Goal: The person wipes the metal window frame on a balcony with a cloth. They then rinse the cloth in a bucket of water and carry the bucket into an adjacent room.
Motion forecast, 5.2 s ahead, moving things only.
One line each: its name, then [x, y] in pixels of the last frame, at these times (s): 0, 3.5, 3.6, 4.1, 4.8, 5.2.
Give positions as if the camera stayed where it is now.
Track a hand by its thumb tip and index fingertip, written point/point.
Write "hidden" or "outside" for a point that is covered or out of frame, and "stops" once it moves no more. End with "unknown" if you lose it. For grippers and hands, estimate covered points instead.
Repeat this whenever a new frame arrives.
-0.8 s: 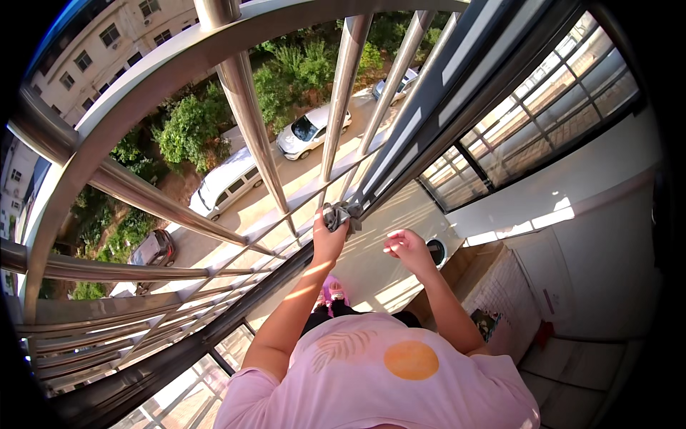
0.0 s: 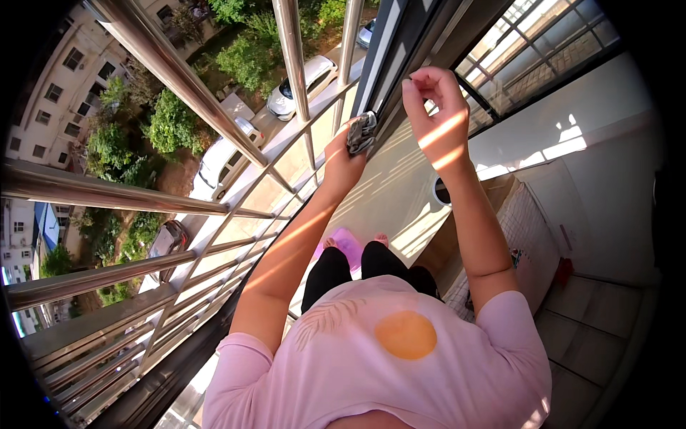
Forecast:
gray cleaning cloth: [361, 133] [356, 173] [357, 171] [346, 219] [338, 256] [330, 266]
left hand: [364, 143]/[364, 119] [359, 177]/[352, 167] [360, 177]/[354, 170] [345, 218]/[343, 217] [333, 261]/[329, 256] [341, 268]/[317, 262]

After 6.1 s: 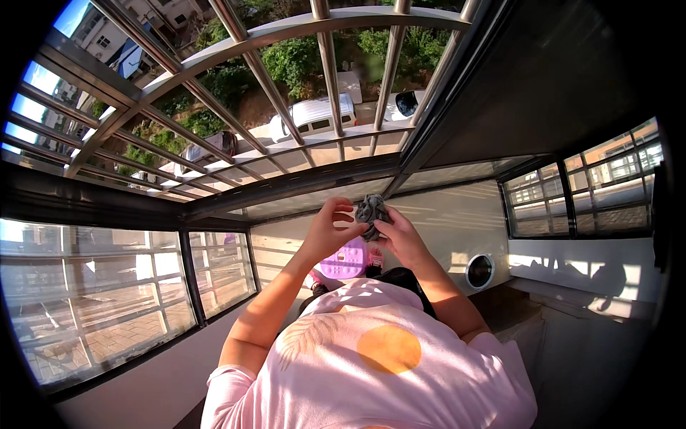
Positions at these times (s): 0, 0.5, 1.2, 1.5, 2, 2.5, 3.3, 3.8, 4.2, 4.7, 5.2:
gray cleaning cloth: [371, 216] [311, 244] [254, 276] [237, 254] [190, 205] [198, 211] [194, 205] [204, 246] [214, 221] [210, 209] [208, 207]
left hand: [362, 227]/[349, 204] [310, 253]/[302, 247] [253, 280]/[255, 277] [234, 277]/[236, 274] [242, 303]/[245, 302] [238, 298]/[240, 295] [235, 302]/[238, 300] [203, 248]/[207, 246] [203, 223]/[200, 217] [205, 209]/[196, 200] [187, 224]/[184, 219]
right hand: [376, 222]/[369, 208] [312, 244]/[309, 236] [254, 280]/[248, 273] [236, 256]/[237, 253] [190, 209]/[191, 201] [197, 213]/[198, 207] [196, 208]/[193, 201] [203, 240]/[204, 238] [228, 212]/[230, 209] [221, 217]/[215, 208] [204, 220]/[195, 214]

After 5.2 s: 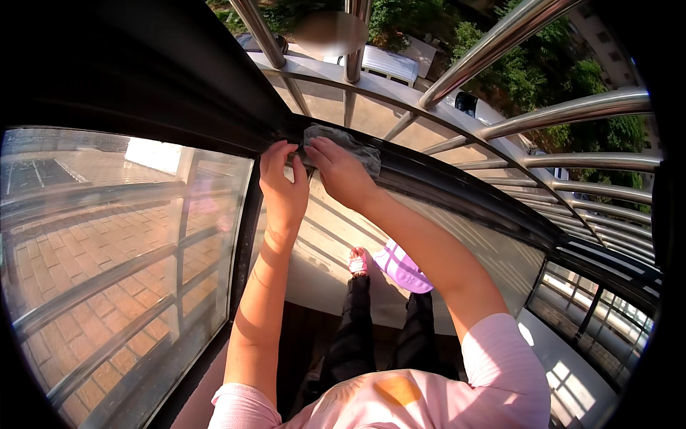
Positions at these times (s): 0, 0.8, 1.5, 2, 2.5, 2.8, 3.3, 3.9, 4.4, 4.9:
gray cleaning cloth: [345, 149] [326, 147] [335, 147] [338, 157] [405, 169] [471, 199] [397, 174] [339, 152] [342, 152] [382, 169]
left hand: [293, 161]/[292, 149] [296, 291]/[298, 284] [319, 304]/[319, 296] [322, 311]/[323, 305] [334, 310]/[333, 303] [341, 314]/[341, 307] [344, 317]/[344, 311] [331, 322]/[330, 315] [334, 323]/[334, 314] [343, 322]/[343, 314]
right hand: [321, 166]/[310, 147] [285, 151]/[281, 135] [291, 145]/[288, 130] [301, 152]/[300, 139] [382, 176]/[380, 162] [448, 196]/[450, 184] [362, 175]/[369, 155] [298, 154]/[298, 133] [303, 156]/[304, 136] [347, 171]/[347, 151]

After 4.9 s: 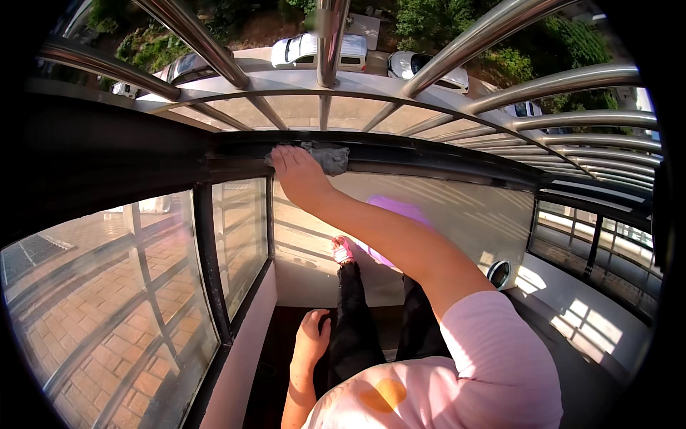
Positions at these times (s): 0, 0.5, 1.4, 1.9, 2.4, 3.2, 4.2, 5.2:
gray cleaning cloth: [319, 159] [464, 170] [459, 170] [489, 174] [529, 177] [512, 203] [465, 167] [436, 174]
left hand: [327, 320]/[325, 312] [355, 318]/[354, 310] [367, 322]/[366, 314] [379, 320]/[378, 311] [420, 301]/[421, 290] [508, 214]/[508, 196] [441, 272]/[442, 268] [374, 297]/[375, 293]
right hand: [284, 172]/[279, 152] [445, 178]/[438, 162] [437, 177]/[435, 164] [468, 181]/[468, 168] [540, 178]/[536, 172] [506, 201]/[509, 196] [457, 180]/[457, 168] [444, 162]/[435, 156]

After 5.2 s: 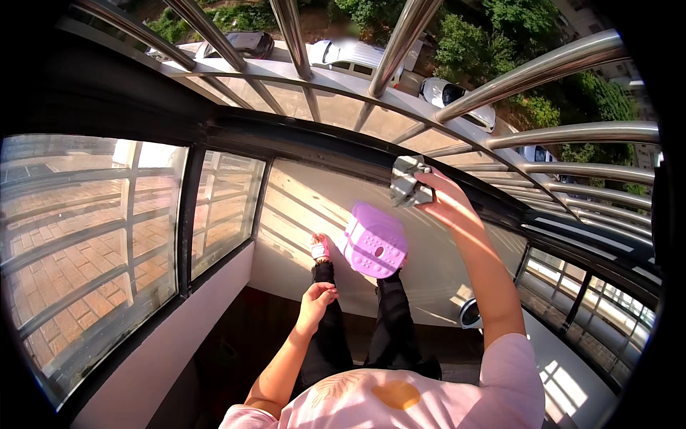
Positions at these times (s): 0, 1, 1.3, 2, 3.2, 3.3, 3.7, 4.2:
gray cleaning cloth: [409, 181] [235, 108] [225, 108] hidden hidden hidden [274, 118] [280, 120]
left hand: [330, 290]/[332, 286] [266, 280]/[268, 276] [263, 282]/[264, 278] [266, 284]/[268, 279] [275, 285]/[277, 281] [272, 282]/[274, 279] [280, 288]/[282, 283] [286, 286]/[289, 281]
right hand: [419, 170]/[413, 164] [220, 127]/[218, 118] [231, 113]/[228, 109] [231, 112]/[231, 111] [235, 114]/[240, 113] [241, 117]/[245, 116] [284, 126]/[281, 120] [287, 127]/[284, 120]

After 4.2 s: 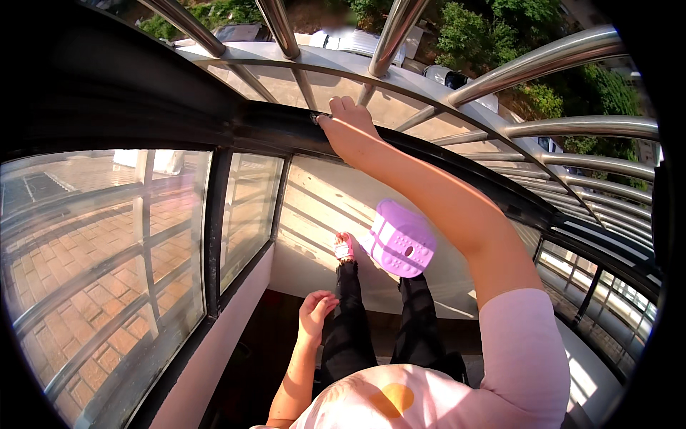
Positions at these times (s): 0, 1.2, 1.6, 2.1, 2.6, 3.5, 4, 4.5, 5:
gray cleaning cloth: [320, 118] [330, 117] [325, 112] [324, 121] [344, 125] [378, 132] [392, 137] [388, 139] [383, 142]
left hand: [326, 298]/[329, 293] [307, 288]/[309, 283] [308, 290]/[310, 285] [312, 289]/[315, 284] [310, 293]/[312, 288] [330, 295]/[332, 290] [333, 296]/[336, 292] [356, 167]/[359, 153] [368, 150]/[367, 130]
right hand: [330, 127]/[324, 118] [340, 132]/[331, 123] [335, 132]/[335, 125] [333, 129]/[330, 123] [368, 141]/[370, 135] [348, 145]/[350, 136] [379, 147]/[380, 137] [384, 151]/[386, 136] [389, 153]/[390, 145]

